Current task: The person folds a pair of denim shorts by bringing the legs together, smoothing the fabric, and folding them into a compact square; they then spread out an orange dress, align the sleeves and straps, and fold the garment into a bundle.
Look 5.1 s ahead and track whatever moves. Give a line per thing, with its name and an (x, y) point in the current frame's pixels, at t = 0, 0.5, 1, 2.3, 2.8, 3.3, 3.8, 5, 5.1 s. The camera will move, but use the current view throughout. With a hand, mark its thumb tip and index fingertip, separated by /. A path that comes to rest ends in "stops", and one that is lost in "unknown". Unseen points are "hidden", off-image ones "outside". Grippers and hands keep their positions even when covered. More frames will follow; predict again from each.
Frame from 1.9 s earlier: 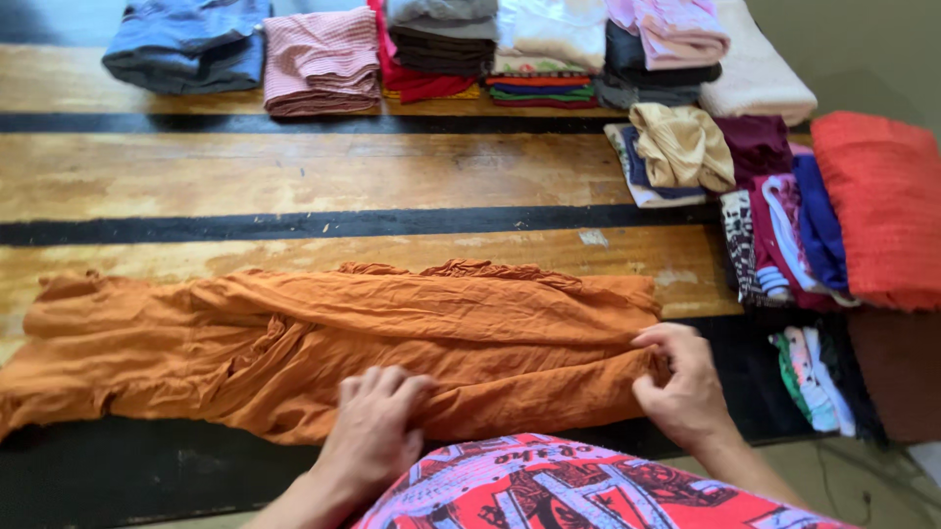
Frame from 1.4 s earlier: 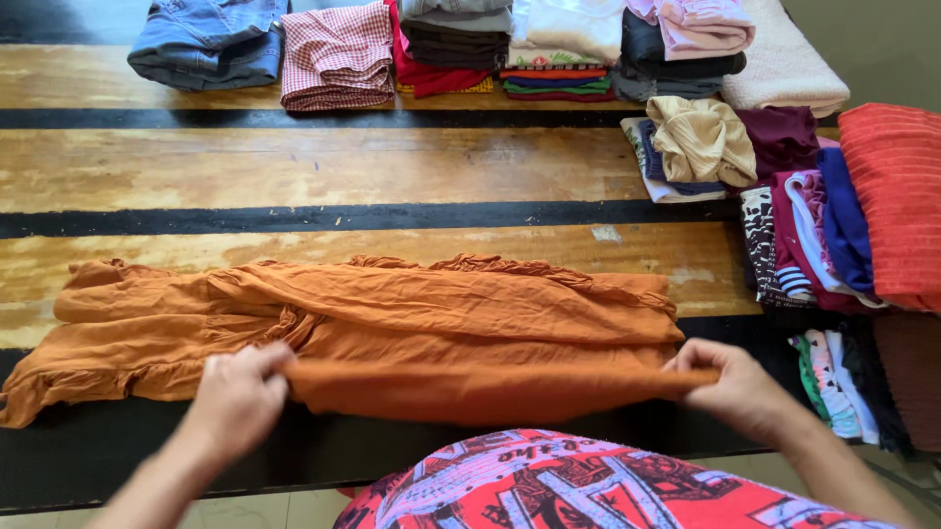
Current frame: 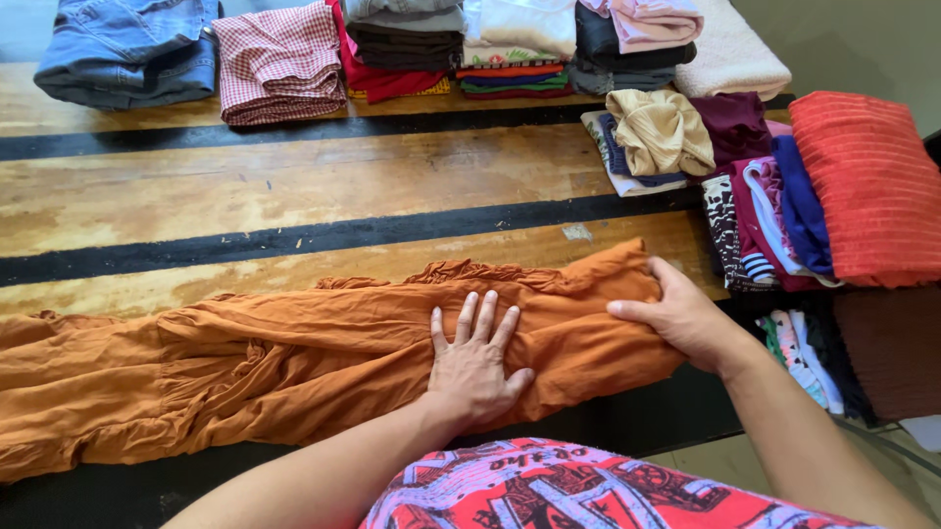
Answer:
orange dress: (346, 360) (260, 369) (252, 365) (295, 370) (305, 361) (297, 365) (292, 366) (252, 372) (257, 369)
left hand: (530, 374)/(511, 305) (470, 411)/(471, 354) (324, 405)/(332, 380) (285, 376)/(270, 367) (189, 361)/(201, 349) (354, 342)/(361, 307) (423, 364)/(418, 313) (335, 343)/(304, 300) (337, 343)/(309, 304)
right hand: (609, 305)/(611, 269) (439, 337)/(453, 315) (424, 381)/(422, 319) (320, 401)/(317, 338) (336, 390)/(335, 329) (391, 372)/(378, 352) (515, 328)/(543, 310) (401, 380)/(375, 323) (409, 379)/(380, 321)

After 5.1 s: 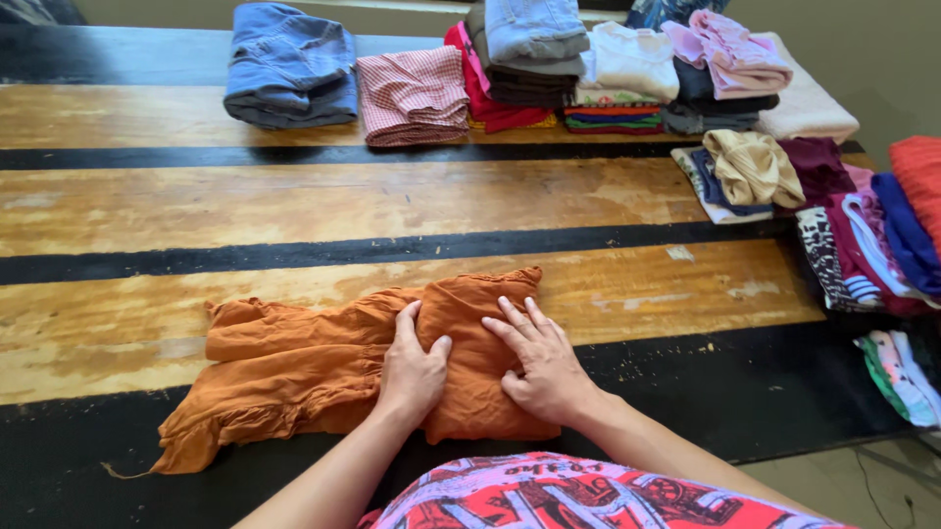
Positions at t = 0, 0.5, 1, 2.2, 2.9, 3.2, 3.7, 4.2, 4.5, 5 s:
orange dress: (375, 360) (433, 347) (424, 345) (439, 334) (486, 308) (493, 310) (509, 321) (509, 320) (504, 310) (503, 307)
left hand: (447, 339)/(418, 303) (457, 315)/(450, 289) (307, 297)/(285, 273) (276, 318)/(269, 305) (456, 240)/(452, 211) (419, 272)/(417, 259) (463, 344)/(442, 299) (470, 351)/(449, 307) stops
right hand: (512, 376)/(486, 321) (573, 351)/(553, 300) (471, 350)/(478, 295) (483, 336)/(503, 286) (499, 351)/(541, 307) (543, 367)/(536, 329) (575, 386)/(577, 355) (566, 389)/(577, 383) (552, 415)/(555, 406) (550, 411)/(551, 406)

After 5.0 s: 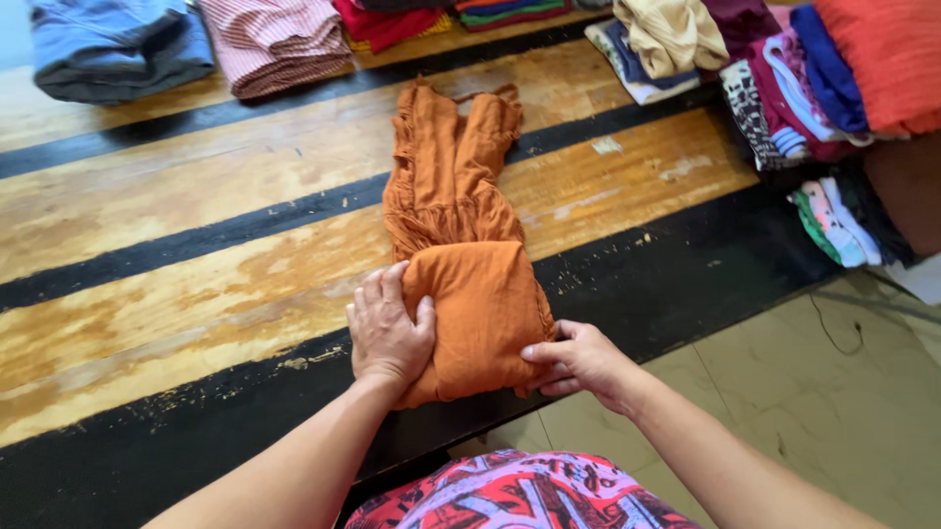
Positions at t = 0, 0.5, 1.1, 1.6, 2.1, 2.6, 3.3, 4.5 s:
left hand: (428, 302)/(402, 262) (427, 306)/(400, 267) (425, 271)/(416, 243) (508, 235)/(510, 230) (496, 216)/(496, 224) (479, 204)/(482, 221) (492, 218)/(494, 222) (519, 296)/(474, 212)
right hand: (528, 349)/(529, 343) (528, 352)/(532, 345) (507, 271)/(517, 262) (524, 271)/(523, 266) (524, 271)/(529, 268) (525, 271)/(530, 269) (525, 271)/(528, 267) (512, 252)/(511, 225)

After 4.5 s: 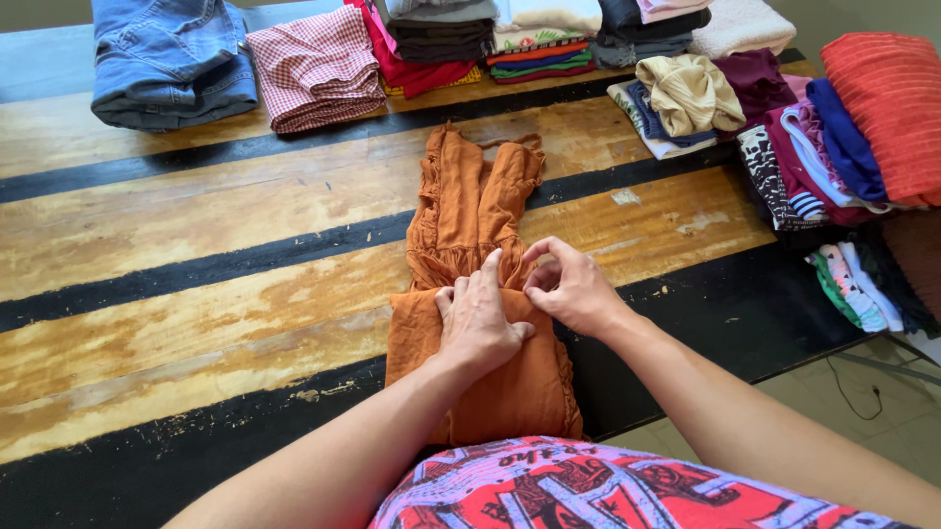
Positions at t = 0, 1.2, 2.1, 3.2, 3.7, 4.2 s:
orange dress: (473, 298) (473, 298) (478, 291) (479, 291) (473, 296) (462, 316)
left hand: (531, 333)/(493, 248) (451, 308)/(425, 236) (462, 321)/(481, 295) (498, 360)/(497, 340) (454, 355)/(465, 304) (431, 318)/(438, 290)
right hand: (527, 290)/(527, 264) (510, 311)/(506, 297) (474, 368)/(479, 323) (487, 336)/(487, 295) (477, 307)/(475, 275) (455, 370)/(443, 361)

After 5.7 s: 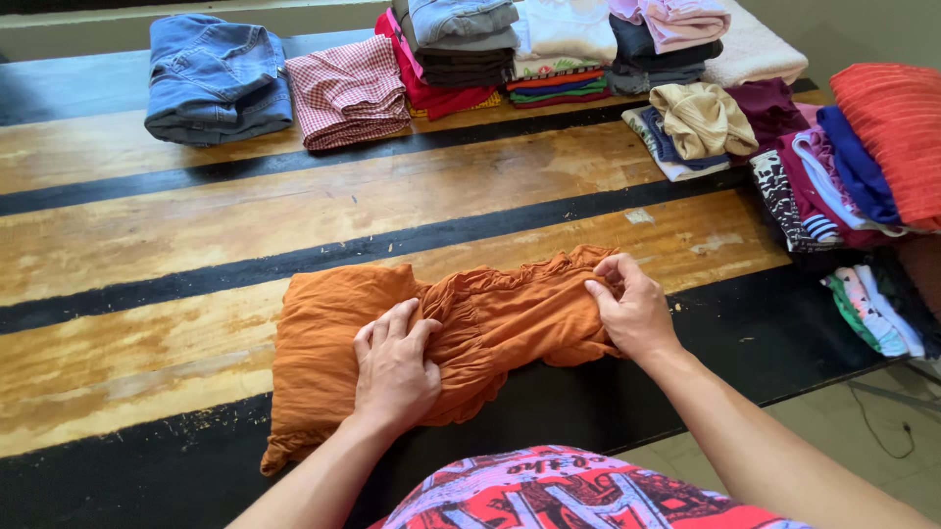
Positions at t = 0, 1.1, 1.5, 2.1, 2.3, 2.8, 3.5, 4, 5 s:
left hand: (426, 360)/(434, 324) (434, 362)/(440, 329) (431, 364)/(438, 331) (563, 317)/(568, 283) (573, 327)/(581, 312) (568, 374)/(582, 370) (527, 270)/(532, 263) (541, 241)/(538, 242) (552, 257)/(550, 253)
right hand: (592, 284)/(601, 280) (673, 290)/(675, 290) (694, 294)/(711, 283) (709, 294)/(725, 281) (711, 289)/(722, 272) (600, 285)/(603, 271) (588, 314)/(593, 308) (532, 288)/(532, 280) (561, 349)/(548, 347)

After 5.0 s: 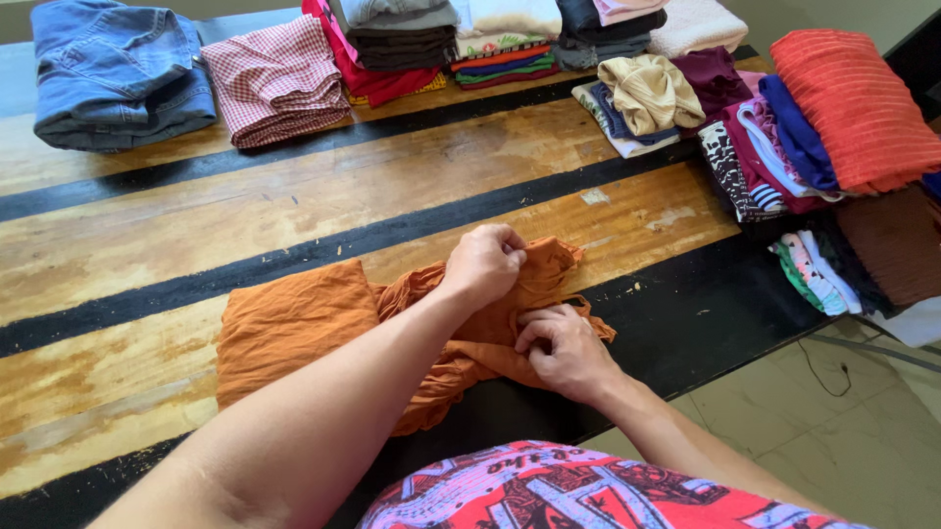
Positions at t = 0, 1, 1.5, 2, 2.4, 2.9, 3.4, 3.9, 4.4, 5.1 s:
orange dress: (404, 326) (391, 340) (411, 342) (397, 355) (398, 362) (403, 350) (419, 340) (481, 323) (483, 326) (389, 353)
left hand: (521, 254)/(519, 249) (506, 325)/(510, 316) (410, 302)/(401, 280) (278, 366)/(249, 359) (257, 390)/(254, 375) (271, 360)/(258, 340) (326, 337)/(277, 268) (506, 336)/(496, 277) (417, 316)/(407, 289) (198, 354)/(217, 345)
right hand: (535, 350)/(522, 348) (579, 303)/(585, 293) (565, 311)/(581, 290) (403, 403)/(388, 342) (412, 391)/(417, 327) (401, 374)/(406, 307) (428, 378)/(417, 307) (511, 282)/(474, 289) (494, 333)/(484, 326) (443, 388)/(428, 339)

